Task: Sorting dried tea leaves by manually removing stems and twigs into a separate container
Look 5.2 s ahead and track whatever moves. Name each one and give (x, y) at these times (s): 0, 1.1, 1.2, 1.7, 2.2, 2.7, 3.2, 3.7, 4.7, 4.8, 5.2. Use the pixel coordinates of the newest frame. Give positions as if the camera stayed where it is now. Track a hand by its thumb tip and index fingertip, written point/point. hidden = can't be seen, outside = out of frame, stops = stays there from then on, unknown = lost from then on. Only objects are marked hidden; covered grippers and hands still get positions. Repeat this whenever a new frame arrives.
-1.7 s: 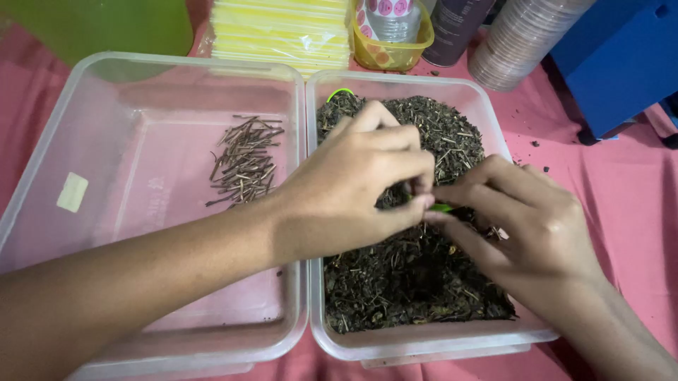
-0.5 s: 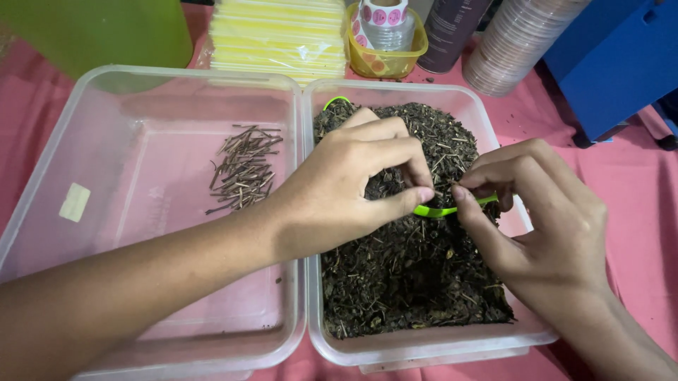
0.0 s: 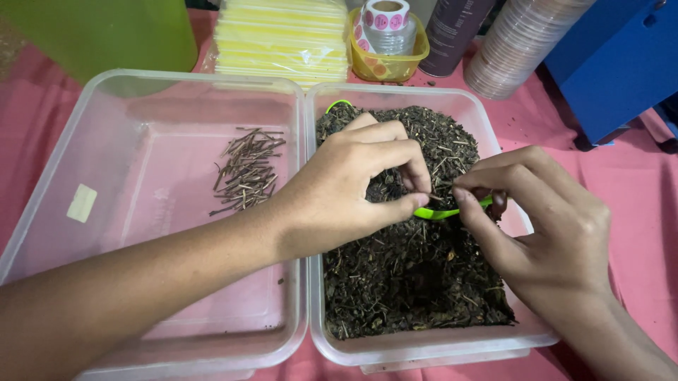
thin brown tea stem: (434, 197) hidden hidden hidden hidden (417, 175) (422, 159) (418, 149) (414, 146) (414, 144) (405, 131)
left hand: (427, 202)/(419, 196) (425, 196)/(413, 198) (423, 201)/(413, 201) (423, 207)/(420, 197) (427, 203)/(418, 194) (407, 176)/(413, 174) (411, 159)/(409, 154) (405, 154)/(405, 148) (402, 155)/(402, 146) (400, 154)/(402, 145) (394, 138)/(395, 132)
right hand: (461, 185)/(459, 186) (457, 193)/(460, 188) (456, 195)/(459, 193) (454, 201)/(454, 192) (441, 216)/(442, 193) (430, 225)/(433, 213) (447, 213)/(443, 202) (439, 267)/(453, 263) (413, 256)/(417, 253) (415, 257)/(422, 256) (421, 230)/(437, 232)

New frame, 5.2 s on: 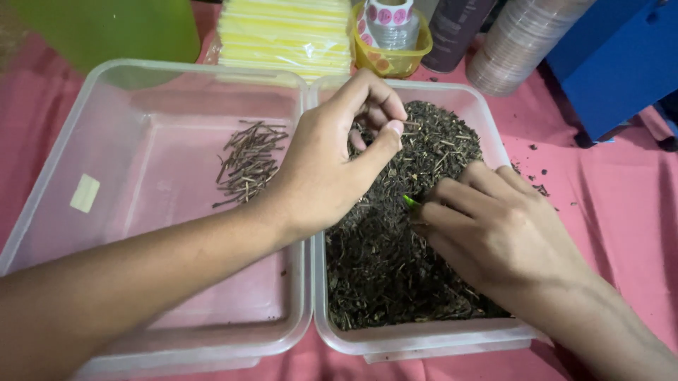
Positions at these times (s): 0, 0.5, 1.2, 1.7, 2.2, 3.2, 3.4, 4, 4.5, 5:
thin brown tea stem: (411, 123) (404, 120) (402, 118) (407, 123) (425, 140) hidden hidden hidden hidden hidden
left hand: (400, 131)/(401, 124) (390, 125)/(391, 119) (388, 124)/(388, 120) (398, 133)/(396, 127) (412, 141)/(418, 140) (237, 175)/(277, 140) (350, 187)/(344, 162) (385, 205)/(372, 195) (381, 201)/(375, 196) (408, 175)/(391, 172)
right hand: (424, 224)/(440, 226) (383, 221)/(383, 215) (372, 221)/(374, 216) (432, 164)/(431, 164) (420, 187)/(423, 177) (327, 161)/(344, 167) (415, 181)/(412, 161) (459, 150)/(439, 152) (473, 151)/(446, 157) (495, 151)/(485, 154)

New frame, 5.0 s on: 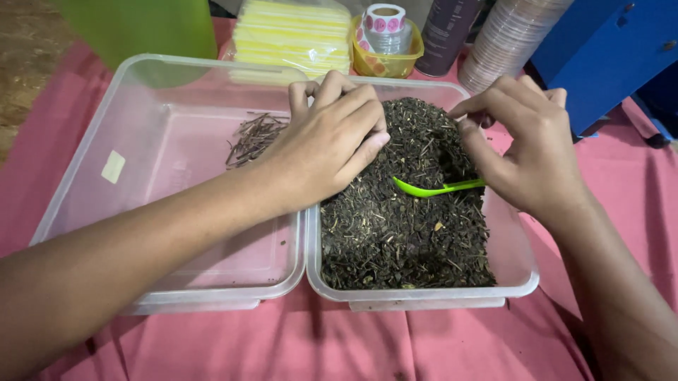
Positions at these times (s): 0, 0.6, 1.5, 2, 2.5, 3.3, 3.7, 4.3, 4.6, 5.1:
reddish-brown tea stem: hidden hidden (431, 137) (402, 158) (394, 154) hidden hidden hidden hidden hidden
left hand: (386, 137)/(373, 136) (393, 144)/(373, 136) (393, 149)/(377, 137) (397, 170)/(386, 160) (392, 152)/(379, 144) (377, 152)/(381, 148) (380, 157)/(390, 156) (380, 149)/(391, 151) (384, 156)/(392, 154) (385, 153)/(393, 154)
right hand: (464, 121)/(455, 124) (439, 147)/(431, 130) (439, 139)/(439, 134) (412, 157)/(413, 152) (417, 149)/(408, 137) (435, 143)/(429, 129) (451, 137)/(455, 134) (458, 127)/(457, 128) (466, 176)/(477, 188) (448, 134)/(455, 136)

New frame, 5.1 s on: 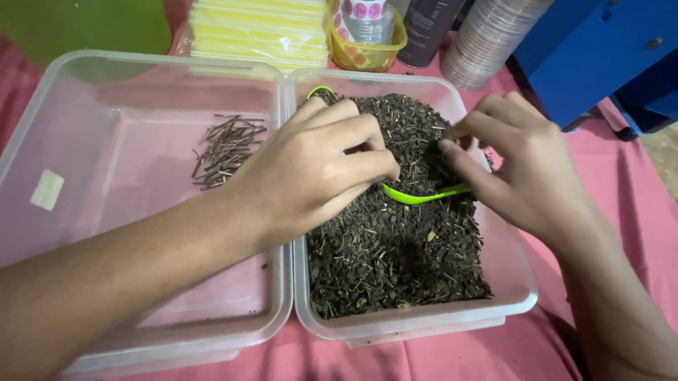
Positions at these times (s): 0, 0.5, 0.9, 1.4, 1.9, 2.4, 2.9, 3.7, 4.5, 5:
dark tea twig: hidden hidden hidden (413, 144) (416, 144) (416, 147) (411, 160) (228, 140) hidden hidden
left hand: (377, 172)/(388, 175) (374, 166)/(380, 175) (375, 168)/(380, 173) (382, 170)/(398, 165) (383, 167)/(392, 167) (381, 162)/(384, 153) (386, 162)/(384, 156) (177, 175)/(203, 174) (366, 169)/(368, 151) (342, 145)/(360, 126)
right hand: (444, 145)/(451, 146) (423, 158)/(423, 147) (438, 144)/(439, 140) (420, 156)/(409, 145) (430, 145)/(431, 145) (435, 145)/(427, 149) (422, 160)/(420, 165) (241, 143)/(236, 136) (424, 207)/(444, 172) (459, 192)/(460, 182)

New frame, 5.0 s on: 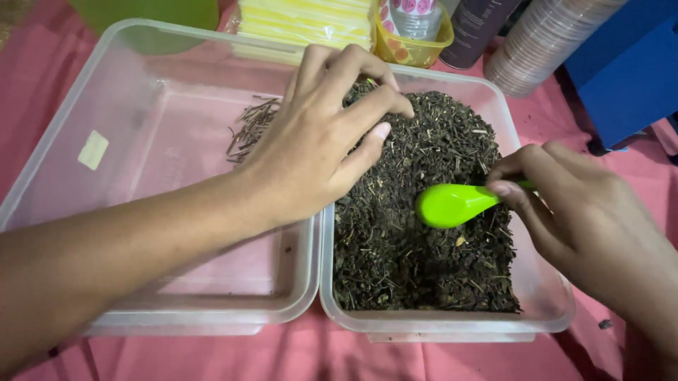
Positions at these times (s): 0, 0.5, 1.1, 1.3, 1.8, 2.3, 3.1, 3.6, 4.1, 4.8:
green plastic spoon: (466, 202) (404, 229) (438, 221) (419, 244) (455, 161) (390, 217) (454, 231) (457, 166) (447, 257) (495, 144)
left hand: (381, 130)/(404, 111) (377, 126)/(397, 109) (377, 129)/(393, 114) (379, 129)/(393, 114) (383, 126)/(395, 115) (386, 130)/(396, 118) (383, 137)/(384, 135) (381, 140)/(387, 132) (383, 140)/(388, 134) (382, 141)/(385, 142)
right hand: (498, 193)/(498, 184) (437, 228)/(440, 227) (486, 204)/(486, 221) (461, 241)/(462, 249) (500, 151)/(497, 154) (427, 220)/(423, 211) (484, 246)/(490, 245) (476, 187)/(491, 160) (490, 248)/(474, 244) (524, 167)/(522, 150)

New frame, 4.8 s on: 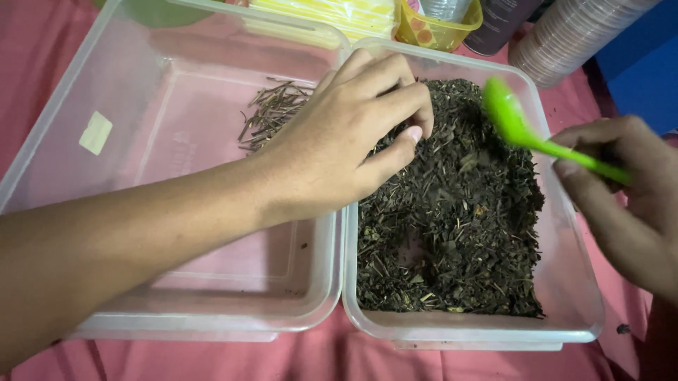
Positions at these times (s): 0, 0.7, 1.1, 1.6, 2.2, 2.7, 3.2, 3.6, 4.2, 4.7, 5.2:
green plastic spoon: (532, 138) (520, 140) stops
short brown tea twig: hidden hidden hidden hidden hidden hidden (416, 222) (443, 192) hidden hidden hidden
left hand: (417, 132)/(421, 134) (421, 135)/(423, 137) (422, 134)/(422, 135) (420, 135)/(423, 136) (419, 136)/(423, 134) (422, 141)/(427, 135) (422, 139)/(426, 138) (448, 200)/(442, 188) (443, 138)/(407, 144) (445, 128)/(425, 128) (459, 174)/(451, 163)
right hand: (561, 164)/(559, 145) (551, 153)/(539, 163) (425, 224)/(416, 210) (420, 225)/(426, 210) (409, 246)/(418, 235) (433, 244)/(407, 232) (426, 231)/(421, 216) (447, 201)/(457, 198) (423, 256)/(409, 240) (409, 256)/(430, 252) (484, 183)/(494, 186)

